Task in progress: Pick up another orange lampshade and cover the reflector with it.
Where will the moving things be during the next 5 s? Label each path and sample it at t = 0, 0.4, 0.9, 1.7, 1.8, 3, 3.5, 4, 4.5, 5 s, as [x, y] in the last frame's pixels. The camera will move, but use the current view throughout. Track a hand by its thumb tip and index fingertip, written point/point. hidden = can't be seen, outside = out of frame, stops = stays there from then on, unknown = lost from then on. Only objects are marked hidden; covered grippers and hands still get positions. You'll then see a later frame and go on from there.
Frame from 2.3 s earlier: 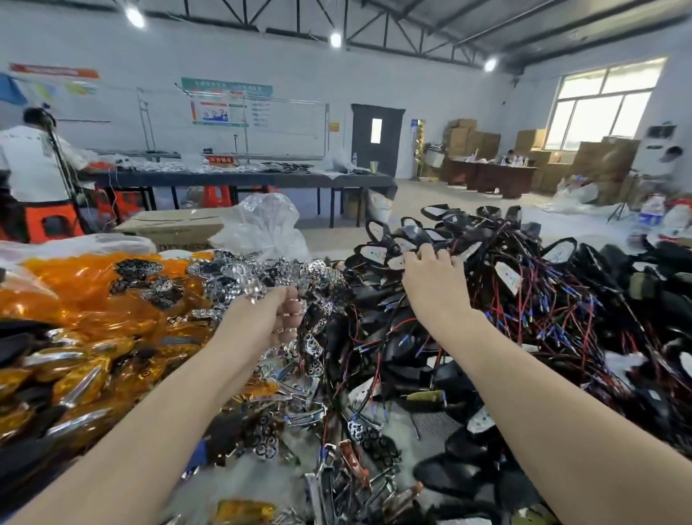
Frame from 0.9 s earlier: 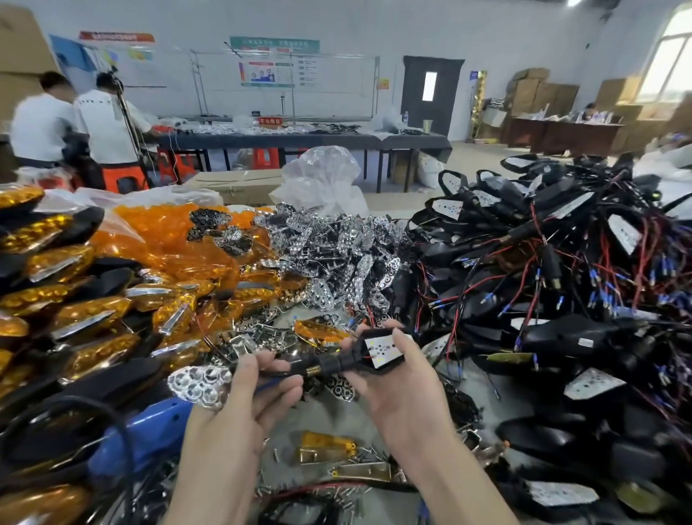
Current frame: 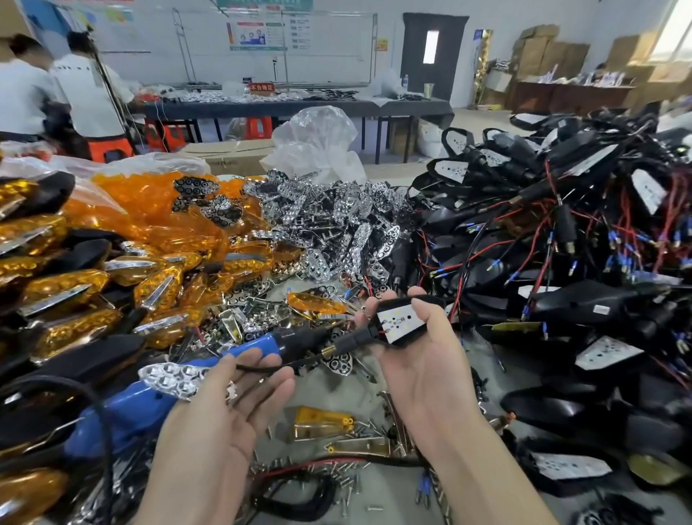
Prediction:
black lamp base with wire: [386, 325] [394, 323] [371, 339] [350, 348] [349, 350] [337, 372] [339, 374] [343, 367] [354, 363] [351, 364]
silver reflector: [182, 380] [83, 385] [205, 375] [284, 333] [282, 324] [333, 344] [337, 346] [355, 333] [372, 330] [370, 331]
left hand: [233, 352]/[264, 357] [156, 324]/[172, 314] [248, 344]/[272, 350] [257, 336]/[277, 308] [261, 337]/[278, 306] [307, 350]/[326, 330] [313, 352]/[328, 335] [292, 353]/[300, 335] [295, 395]/[299, 391] [304, 389]/[291, 390]
right hand: [400, 301]/[402, 289] [408, 299]/[408, 289] [379, 310]/[377, 299] [356, 317]/[352, 305] [355, 319]/[351, 308] [339, 324]/[328, 315] [351, 322]/[319, 328] [369, 316]/[342, 319] [382, 320]/[360, 312] [378, 320]/[353, 314]

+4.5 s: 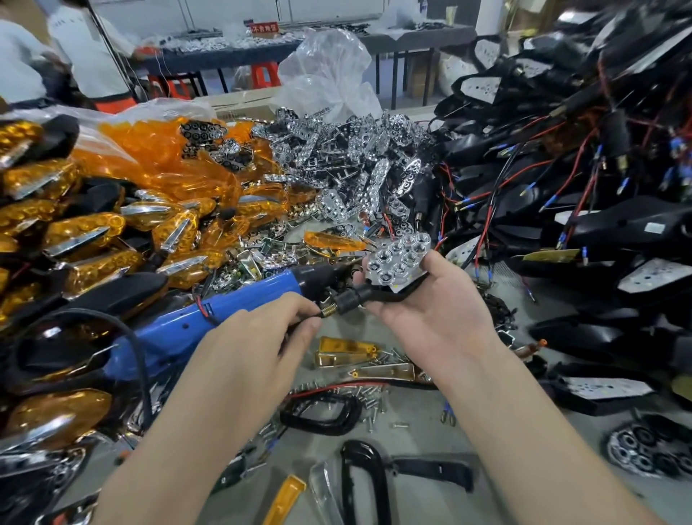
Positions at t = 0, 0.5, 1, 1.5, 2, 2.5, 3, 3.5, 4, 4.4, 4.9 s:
black lamp base with wire: [378, 290] [376, 291] [379, 285] [377, 276] [362, 274] [351, 275] [349, 276] [345, 280] stops
silver reflector: [397, 260] [395, 260] [396, 257] [395, 248] [390, 252] [383, 260] [381, 260] [378, 265] stops
left hand: [320, 317]/[324, 317] [329, 312]/[316, 315] [326, 308]/[313, 316] [329, 295]/[332, 290] [309, 293]/[317, 289] [303, 300]/[309, 286] [301, 297]/[307, 285] [302, 297]/[308, 292] [301, 298]/[307, 294] [301, 296]/[307, 293] [302, 296]/[305, 298]
right hand: [407, 249]/[384, 242] [403, 249]/[377, 243] [419, 231]/[386, 237] [382, 235]/[383, 234] [391, 231]/[397, 219] [357, 287]/[356, 238] [360, 286]/[355, 235] [357, 289]/[352, 245] stops

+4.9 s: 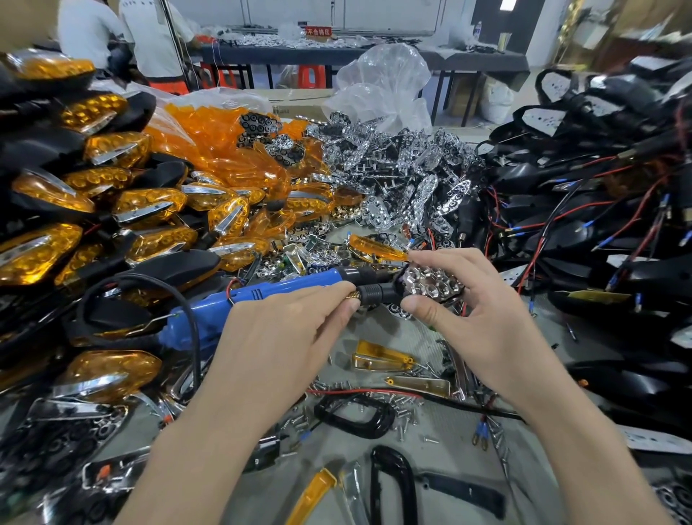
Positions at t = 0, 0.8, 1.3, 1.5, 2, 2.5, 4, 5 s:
black lamp base with wire: [395, 291] [390, 288] [395, 297] [396, 299] [400, 308] [402, 313] [397, 323] [398, 333]
silver reflector: [431, 283] [423, 278] [408, 285] [407, 287] [406, 295] [406, 301] hidden hidden
left hand: [357, 298]/[355, 301] [351, 287]/[353, 295] [353, 292]/[353, 305] [351, 291]/[347, 310] [353, 297]/[351, 307] [354, 292]/[354, 310] [340, 299]/[338, 315] [340, 301]/[338, 320]
right hand: [408, 301]/[406, 259] [395, 303]/[393, 253] [388, 311]/[387, 265] [385, 314]/[383, 270] [379, 321]/[381, 286] [381, 328]/[380, 296] [364, 326]/[378, 300] [359, 338]/[374, 315]

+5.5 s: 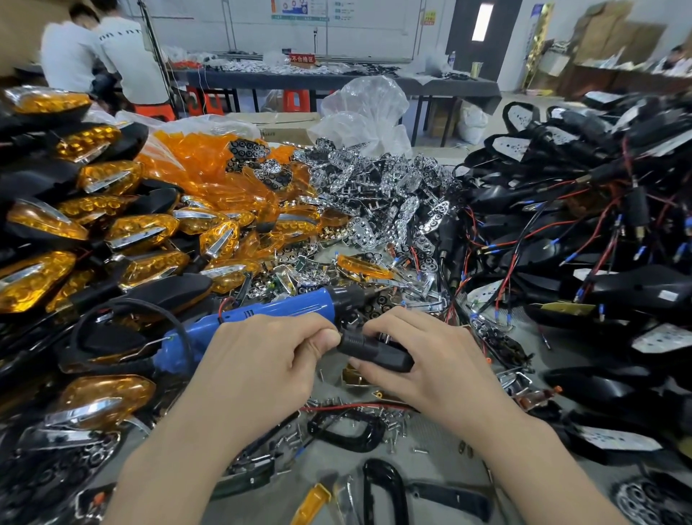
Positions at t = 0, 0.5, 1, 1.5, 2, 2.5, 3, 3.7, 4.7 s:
black lamp base with wire: [387, 354] [391, 352] [395, 348] [373, 334] [371, 327] [372, 326] [373, 332] [378, 337] [379, 320]
silver reflector: hidden hidden hidden hidden [390, 319] [389, 319] [387, 326] [386, 329] [404, 323]
left hand: [333, 319]/[332, 340] [333, 320]/[336, 338] [338, 317]/[342, 335] [325, 312]/[337, 320] [311, 308]/[334, 313] [316, 306]/[338, 311] [315, 306]/[338, 308] [321, 311]/[339, 322] [319, 312]/[343, 306]
right hand: [356, 361]/[363, 339] [356, 358]/[365, 336] [359, 352]/[361, 323] [387, 335]/[361, 290] [389, 329]/[371, 280] [381, 330]/[373, 277] [361, 345]/[367, 282] [371, 348]/[367, 318] [375, 333]/[373, 290]

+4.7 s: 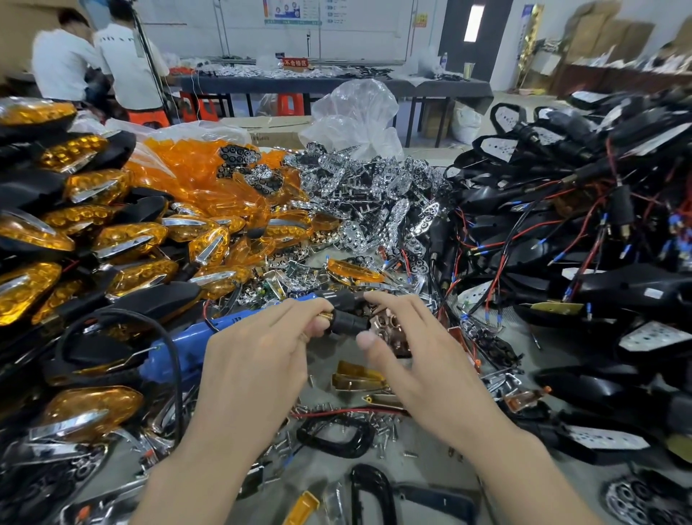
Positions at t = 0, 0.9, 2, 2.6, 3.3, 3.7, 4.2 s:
black lamp base with wire: [365, 325] [375, 319] [372, 323] [370, 299] [391, 298] [403, 296] [403, 294]
silver reflector: [390, 328] [402, 330] [402, 335] [407, 290] [428, 284] [443, 282] [443, 283]
left hand: [306, 318]/[330, 312] [299, 315]/[328, 300] [300, 315]/[329, 302] [313, 308]/[321, 292] [345, 320]/[346, 306] [348, 318]/[343, 309] [341, 320]/[340, 323]
right hand: [361, 338]/[360, 295] [383, 323]/[373, 298] [381, 325]/[373, 302] [410, 296]/[394, 272] [404, 301]/[395, 271] [411, 296]/[408, 263] [408, 308]/[417, 260]

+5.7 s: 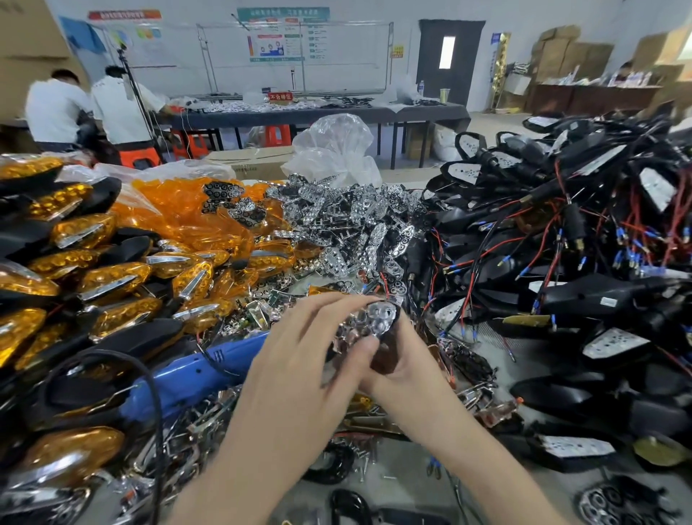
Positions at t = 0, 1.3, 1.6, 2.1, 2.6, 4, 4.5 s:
silver reflector: [364, 324] [359, 327] [355, 325] [366, 321] [378, 315] [368, 315] [368, 318]
left hand: [370, 340]/[371, 297] [370, 329]/[374, 313] [368, 328]/[369, 311] [374, 332]/[391, 300] [377, 324]/[394, 289] [374, 327]/[385, 303] [366, 335]/[373, 310]
right hand: [337, 358]/[345, 304] [327, 376]/[344, 323] [324, 376]/[346, 332] [329, 362]/[348, 321] [334, 356]/[349, 320] [332, 355]/[345, 317] [336, 361]/[347, 315]

